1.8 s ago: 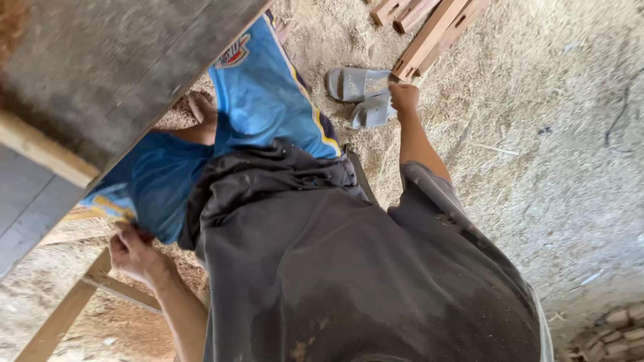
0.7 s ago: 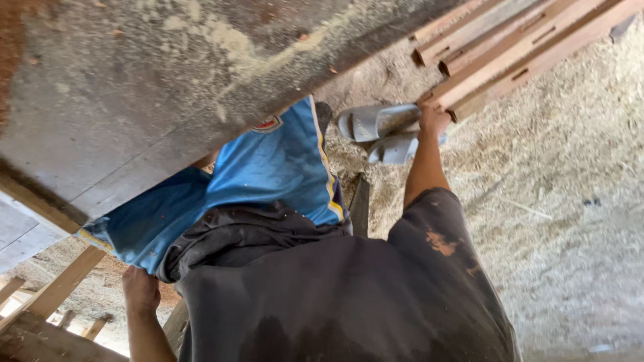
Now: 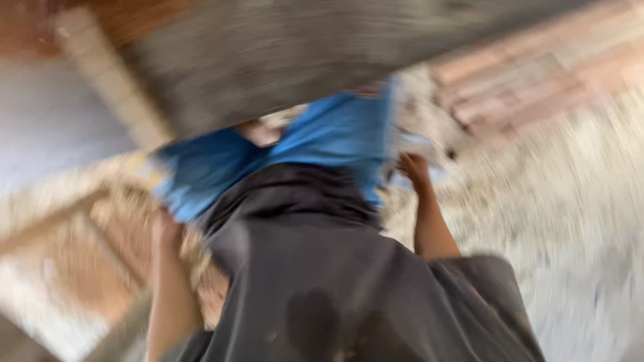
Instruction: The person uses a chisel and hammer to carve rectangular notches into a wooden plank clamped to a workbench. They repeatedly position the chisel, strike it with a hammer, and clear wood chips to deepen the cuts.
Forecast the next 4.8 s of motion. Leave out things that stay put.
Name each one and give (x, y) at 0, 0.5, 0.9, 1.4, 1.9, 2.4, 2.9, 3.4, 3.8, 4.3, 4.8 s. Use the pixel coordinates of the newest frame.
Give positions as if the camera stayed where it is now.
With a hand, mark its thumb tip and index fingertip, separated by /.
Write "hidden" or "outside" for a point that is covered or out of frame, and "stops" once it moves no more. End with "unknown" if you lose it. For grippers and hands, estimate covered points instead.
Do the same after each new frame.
long tan wooden plank with pencil marks: hidden (158, 184) (158, 184) (90, 169) (84, 166) (56, 174) (59, 208) (50, 243) (57, 259) outside outside
left hand: (181, 190)/(171, 179) (174, 209)/(190, 213) (195, 178)/(215, 173) (171, 172)/(193, 160) (169, 183)/(197, 167) (147, 171)/(150, 165) (161, 194)/(189, 187) (158, 233)/(193, 226) (78, 237)/(88, 195) (9, 192)/(53, 162) outside/(29, 175)
right hand: (388, 142)/(388, 154) (315, 159)/(330, 166) (338, 166)/(355, 173) (279, 151)/(300, 158) (301, 159)/(321, 166) (298, 148)/(320, 155) (182, 206)/(191, 199) (147, 227)/(163, 221) (216, 235)/(222, 202) (295, 123)/(303, 89) (217, 72)/(227, 74)

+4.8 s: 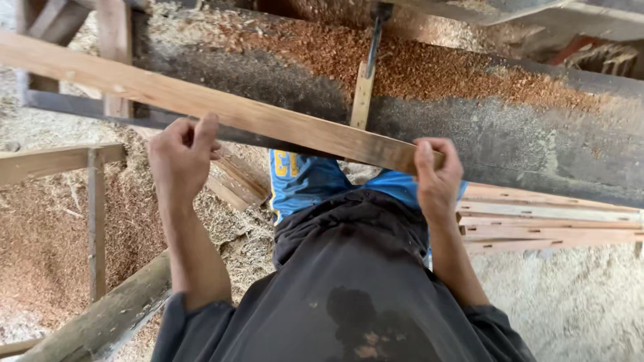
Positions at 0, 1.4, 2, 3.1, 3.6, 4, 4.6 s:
long tan wooden plank with pencil marks: (196, 102) (216, 91) (216, 88) (197, 82) (174, 76) (202, 67) (215, 67)
left hand: (217, 117)/(213, 134) (316, 109)/(293, 87) (321, 102)/(297, 79) (326, 99)/(302, 58) (325, 96)/(303, 53) (319, 96)/(300, 64) (322, 95)/(304, 70)
right hand: (424, 145)/(418, 146) (367, 153)/(395, 118) (370, 147)/(400, 115) (388, 125)/(412, 100) (384, 117)/(409, 94) (436, 70)/(409, 83) (435, 88)/(410, 100)

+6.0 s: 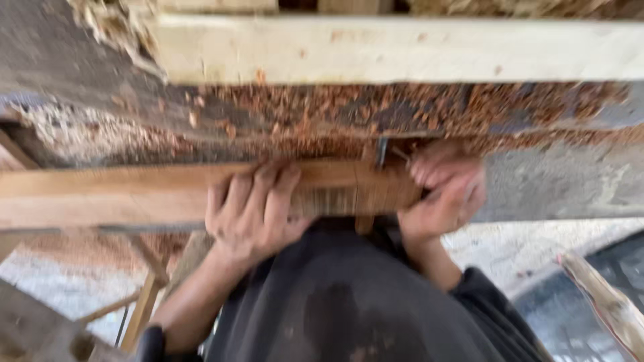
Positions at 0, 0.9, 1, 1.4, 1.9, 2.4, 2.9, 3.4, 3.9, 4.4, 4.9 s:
long tan wooden plank with pencil marks: (166, 195) (175, 189) (173, 189) (173, 188) (180, 195) (179, 190) (180, 185) (181, 190) (183, 197) (187, 197) (192, 201)
left hand: (318, 188)/(290, 159) (312, 193)/(296, 157) (312, 191)/(297, 154) (311, 178)/(295, 146) (322, 201)/(305, 163) (316, 194)/(304, 160) (318, 190)/(304, 156) (322, 176)/(302, 148) (323, 195)/(309, 163) stops
right hand: (477, 176)/(441, 174) (494, 174)/(453, 170) (497, 175)/(455, 169) (495, 158)/(454, 155) (490, 177)/(450, 179) (495, 178)/(450, 180) (505, 175)/(461, 172) (507, 152)/(465, 155) (497, 173)/(456, 175) (504, 174)/(461, 175) (515, 168)/(475, 161)

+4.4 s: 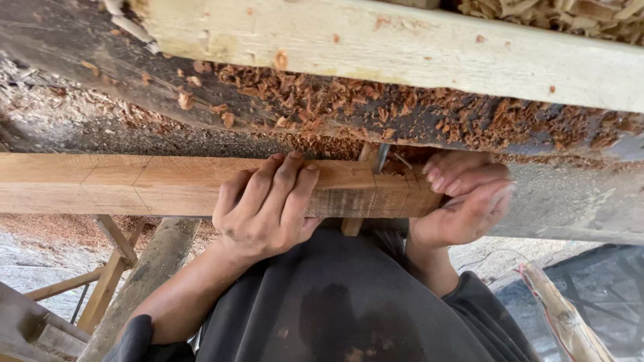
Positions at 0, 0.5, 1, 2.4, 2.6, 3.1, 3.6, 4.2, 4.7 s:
long tan wooden plank with pencil marks: (169, 185) (173, 189) (171, 194) (143, 180) (150, 178) (145, 178) (137, 176) (280, 195) (301, 196)
left hand: (315, 197)/(306, 160) (320, 195)/(306, 156) (319, 191)/(303, 158) (302, 190)/(281, 153) (319, 188)/(293, 148) (297, 187)/(281, 153) (306, 176)/(278, 144) (258, 217)/(209, 167) (283, 208)/(244, 168)
right hand: (504, 191)/(460, 187) (514, 186)/(474, 173) (502, 175)/(464, 165) (477, 189)/(437, 187) (490, 185)/(453, 183) (492, 175)/(454, 175) (476, 167)/(437, 171) (641, 231)/(607, 210) (400, 205)/(437, 184)

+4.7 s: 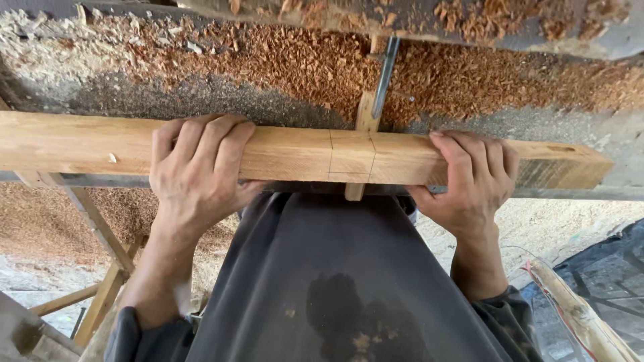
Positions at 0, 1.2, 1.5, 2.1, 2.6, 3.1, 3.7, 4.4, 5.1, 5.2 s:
long tan wooden plank with pencil marks: (302, 154) (314, 137) (314, 136) (311, 123) (306, 144) (317, 143) (322, 138) (322, 129) (326, 148) (326, 145)
left hand: (284, 166)/(243, 124) (267, 135)/(248, 104) (268, 135)/(247, 101) (278, 127)/(247, 85) (270, 140)/(249, 107) (271, 139)/(259, 107) (265, 133)/(259, 104) (276, 126)/(255, 94) (279, 143)/(270, 113) (281, 141)/(270, 110)
right hand: (402, 163)/(439, 134) (423, 142)/(449, 125) (428, 138)/(452, 121) (426, 127)/(460, 105) (415, 146)/(453, 123) (442, 145)/(456, 128) (435, 142)/(459, 126) (434, 132)/(465, 107) (451, 149)/(467, 128) (450, 147)/(467, 128)

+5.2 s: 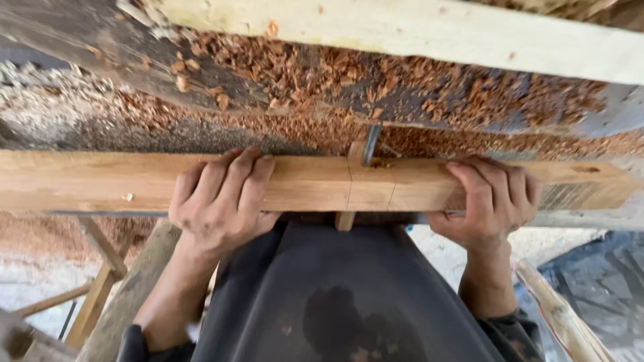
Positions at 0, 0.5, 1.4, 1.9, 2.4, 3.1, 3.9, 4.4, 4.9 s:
long tan wooden plank with pencil marks: (318, 183) (322, 181) (325, 171) (324, 189) (326, 186) (326, 180) (320, 187) (330, 167) (319, 166)
left hand: (273, 182)/(262, 152) (266, 176)/(263, 149) (278, 170)/(263, 143) (292, 187)/(275, 159) (284, 185)/(276, 153) (278, 170)/(275, 147) (277, 186)/(266, 159) (279, 169)/(272, 143) (258, 170)/(257, 141)
right hand: (439, 184)/(455, 167) (427, 190)/(456, 169) (443, 162)/(469, 135) (434, 184)/(464, 164) (440, 186)/(467, 168) (450, 184)/(467, 165) (426, 188)/(456, 167) (445, 175)/(473, 151) (436, 191)/(458, 165)

